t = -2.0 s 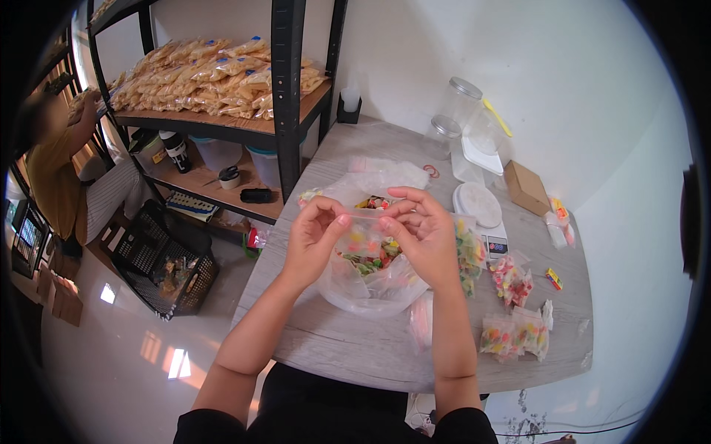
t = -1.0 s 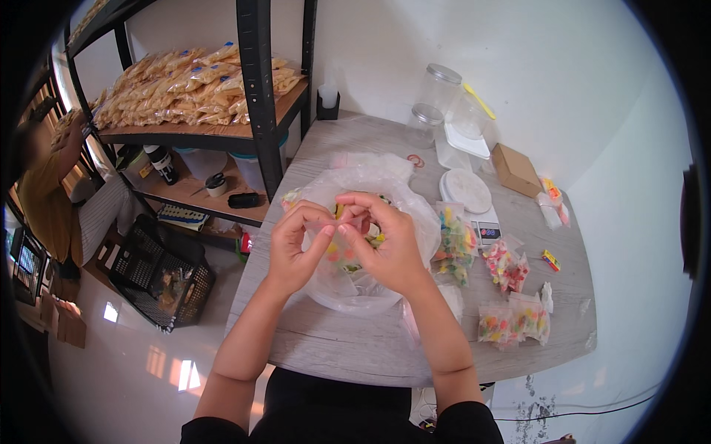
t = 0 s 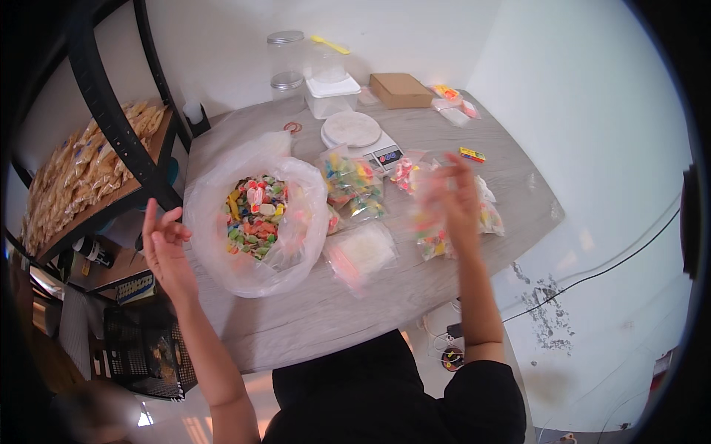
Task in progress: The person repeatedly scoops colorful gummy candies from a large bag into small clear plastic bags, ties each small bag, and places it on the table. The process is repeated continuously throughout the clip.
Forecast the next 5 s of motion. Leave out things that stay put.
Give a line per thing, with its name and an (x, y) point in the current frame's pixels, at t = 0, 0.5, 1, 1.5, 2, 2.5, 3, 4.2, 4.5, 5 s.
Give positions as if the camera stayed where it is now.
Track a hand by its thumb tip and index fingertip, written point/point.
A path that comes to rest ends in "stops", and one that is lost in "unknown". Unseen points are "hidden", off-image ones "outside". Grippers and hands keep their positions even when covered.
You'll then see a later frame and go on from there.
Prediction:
small clear zip bag: (431, 204) (471, 213) stops
small clear zip bag: hidden hidden hidden (352, 250) (400, 186) (217, 226) (226, 228) (209, 219) (214, 238) (220, 244)
left hand: (152, 230)/(155, 200) (159, 230)/(161, 205) (307, 296)/(308, 271) (359, 322)/(351, 279) (363, 320)/(354, 275) (260, 244)/(189, 205) (248, 241)/(214, 201) (227, 234)/(162, 201) (248, 245)/(204, 207) (250, 246)/(211, 211)
right hand: (436, 182)/(443, 153) (491, 195)/(503, 180) (351, 269)/(346, 250) (357, 258)/(349, 237) (411, 196)/(408, 173) (239, 239)/(221, 204) (243, 221)/(240, 211) (235, 217)/(221, 191) (227, 241)/(217, 214) (236, 234)/(225, 234)

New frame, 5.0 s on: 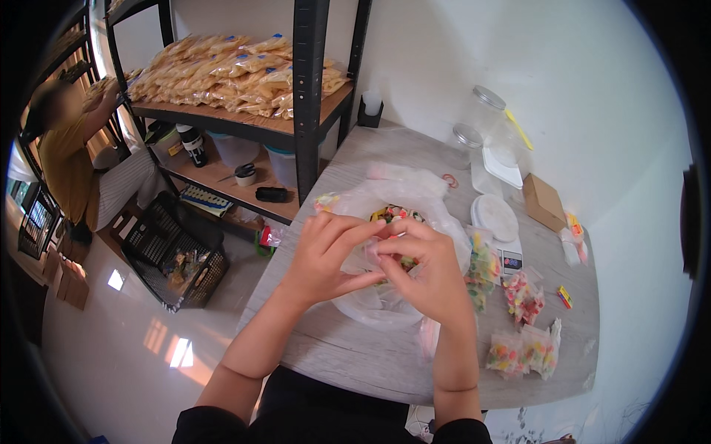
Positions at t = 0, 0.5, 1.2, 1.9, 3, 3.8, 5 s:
small clear zip bag: (362, 255) (364, 222) (359, 230) (316, 217) (352, 237) (340, 232) (327, 231)
left hand: (382, 273)/(380, 225) (328, 203)/(336, 213) (369, 256)/(346, 203) (326, 223)/(328, 188) (363, 232)/(373, 209) (337, 206)/(361, 197) (300, 185)/(354, 193)
right hand: (384, 258)/(376, 253) (394, 244)/(393, 223) (385, 249)/(386, 234) (389, 238)/(387, 230) (395, 219)/(387, 214) (390, 247)/(392, 237) (355, 260)/(353, 245)

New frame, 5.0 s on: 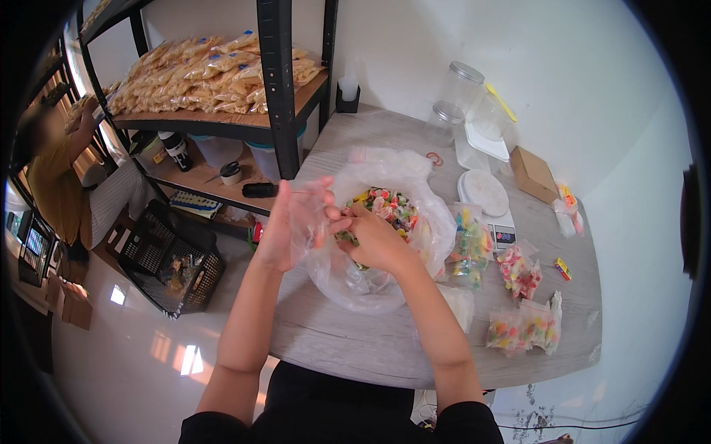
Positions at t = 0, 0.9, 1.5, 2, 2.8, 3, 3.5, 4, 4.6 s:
small clear zip bag: (308, 220) (313, 219) (335, 248) (290, 214) (340, 240) (337, 247) (340, 247) (358, 222) (360, 226)
yellow gummy candy: hidden (347, 227) (349, 231) (342, 240) (331, 254) (334, 260) (337, 262) hidden hidden
red gummy candy: hidden hidden hidden hidden (376, 206) (347, 233) hidden hidden hidden
left hand: (276, 176)/(332, 179) (291, 176)/(323, 181) (328, 209)/(371, 237) (258, 176)/(317, 174) (322, 203)/(372, 229) (326, 208)/(370, 241) (323, 207)/(370, 235) (361, 233)/(369, 214) (337, 210)/(336, 204)
right hand: (342, 246)/(339, 232) (353, 233)/(350, 222) (371, 228)/(349, 213) (341, 228)/(335, 221) (391, 213)/(382, 198) (363, 233)/(356, 224) (354, 248)/(348, 239) (368, 210)/(369, 186) (372, 206)/(376, 165)

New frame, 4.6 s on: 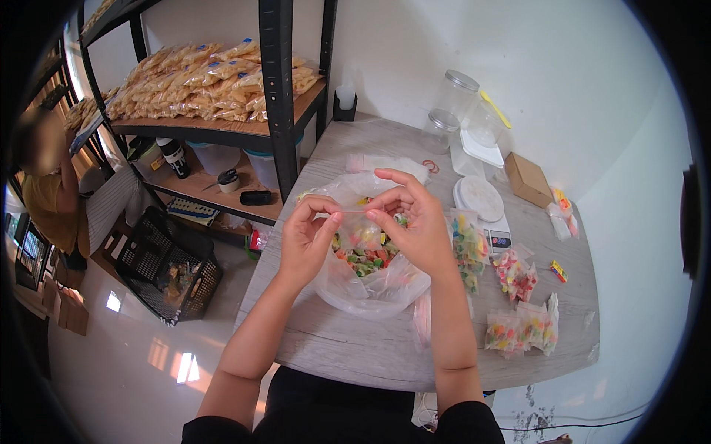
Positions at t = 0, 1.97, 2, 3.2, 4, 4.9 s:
small clear zip bag: (358, 233) (539, 325) stops
small clear zip bag: hidden hidden hidden (429, 305) (418, 226) (343, 224)
left hand: (337, 217)/(336, 211) (306, 204)/(302, 178) (304, 203)/(300, 177) (404, 378)/(416, 340) (368, 287)/(347, 229) (365, 244)/(333, 188)
right hand: (371, 213)/(375, 173) (563, 321)/(574, 317) (566, 322)/(577, 319) (423, 317)/(428, 309) (453, 205)/(448, 209) (362, 219)/(363, 206)

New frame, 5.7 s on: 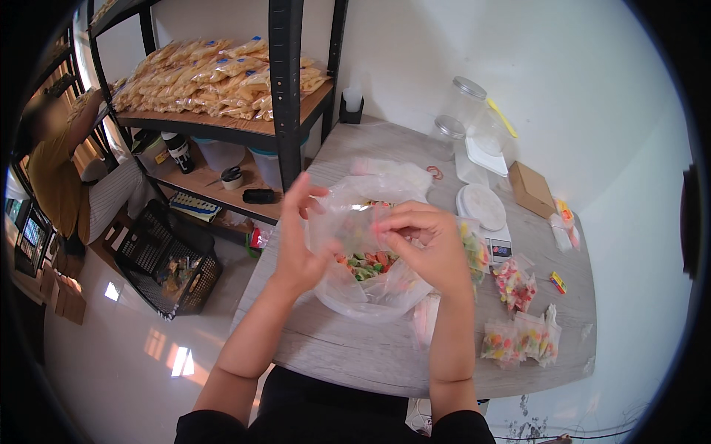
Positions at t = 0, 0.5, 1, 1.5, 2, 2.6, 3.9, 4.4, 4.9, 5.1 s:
small clear zip bag: (347, 228) (336, 219) (344, 220) (342, 245) (319, 219) (336, 237) (318, 229) (347, 255) (302, 225) (304, 228)
orange gummy candy: hidden hidden hidden hidden hidden (375, 232) (316, 253) (330, 282) (303, 256) (304, 259)
green gummy candy: hidden hidden hidden hidden hidden hidden hidden (377, 211) (311, 240) (312, 241)
left hand: (342, 234)/(323, 191) (294, 203)/(299, 211) (345, 244)/(319, 207) (356, 263)/(353, 224) (346, 241)/(321, 187) (358, 257)/(344, 214) (301, 216)/(325, 190) (333, 218)/(378, 239) (269, 186)/(325, 190) (274, 188)/(329, 194)
right hand: (383, 238)/(376, 226) (370, 244)/(372, 224) (370, 235)/(379, 215) (355, 248)/(367, 237) (350, 254)/(360, 250) (385, 231)/(391, 227) (350, 249)/(346, 237) (384, 216)/(369, 203) (347, 245)/(347, 240) (340, 248)/(342, 241)

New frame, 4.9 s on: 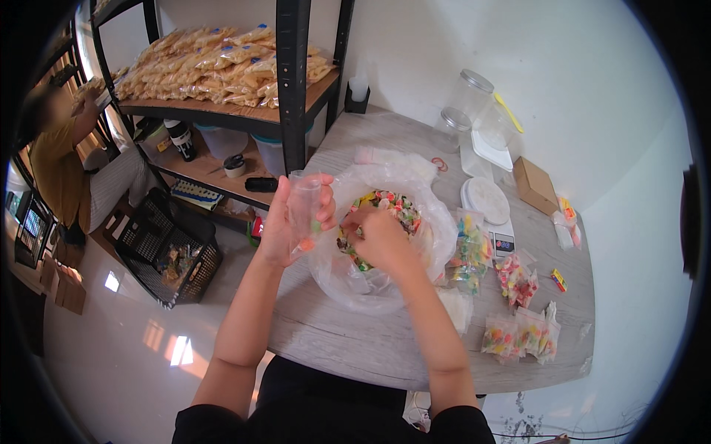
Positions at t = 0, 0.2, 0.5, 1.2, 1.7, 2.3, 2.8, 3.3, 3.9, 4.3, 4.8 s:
small clear zip bag: (307, 213) (308, 216) (321, 218) (344, 238) (364, 212) (355, 212) (347, 211) (350, 238) (349, 237) (349, 240) (348, 244)
orange gummy candy: (307, 244) (307, 247) (316, 249) (324, 264) hidden hidden hidden hidden hidden hidden hidden
green gummy candy: (315, 228) (316, 229) (327, 232) (339, 250) hidden hidden hidden hidden hidden hidden hidden
yellow and white gummy candy: hidden hidden hidden hidden hidden hidden hidden (393, 213) (346, 244) (348, 247) (343, 254)
red and white gummy candy: hidden hidden hidden hidden hidden hidden hidden hidden (386, 208) (385, 206) (352, 227)
left hand: (274, 173)/(330, 178) (279, 174)/(335, 182) (296, 179)/(350, 190) (334, 202)/(374, 226) (375, 220)/(365, 213) (373, 235)/(371, 214) (332, 189)/(368, 184) (353, 210)/(382, 232) (341, 197)/(377, 227) (348, 202)/(377, 230) (343, 201)/(372, 232)
right hand: (351, 234)/(350, 229) (344, 237)/(345, 230) (368, 218)/(370, 211) (388, 205)/(387, 199) (395, 239)/(396, 227) (400, 245)/(403, 223) (389, 232)/(390, 228) (418, 208)/(413, 202) (395, 216)/(389, 207) (396, 210)/(387, 195) (360, 218)/(361, 213)

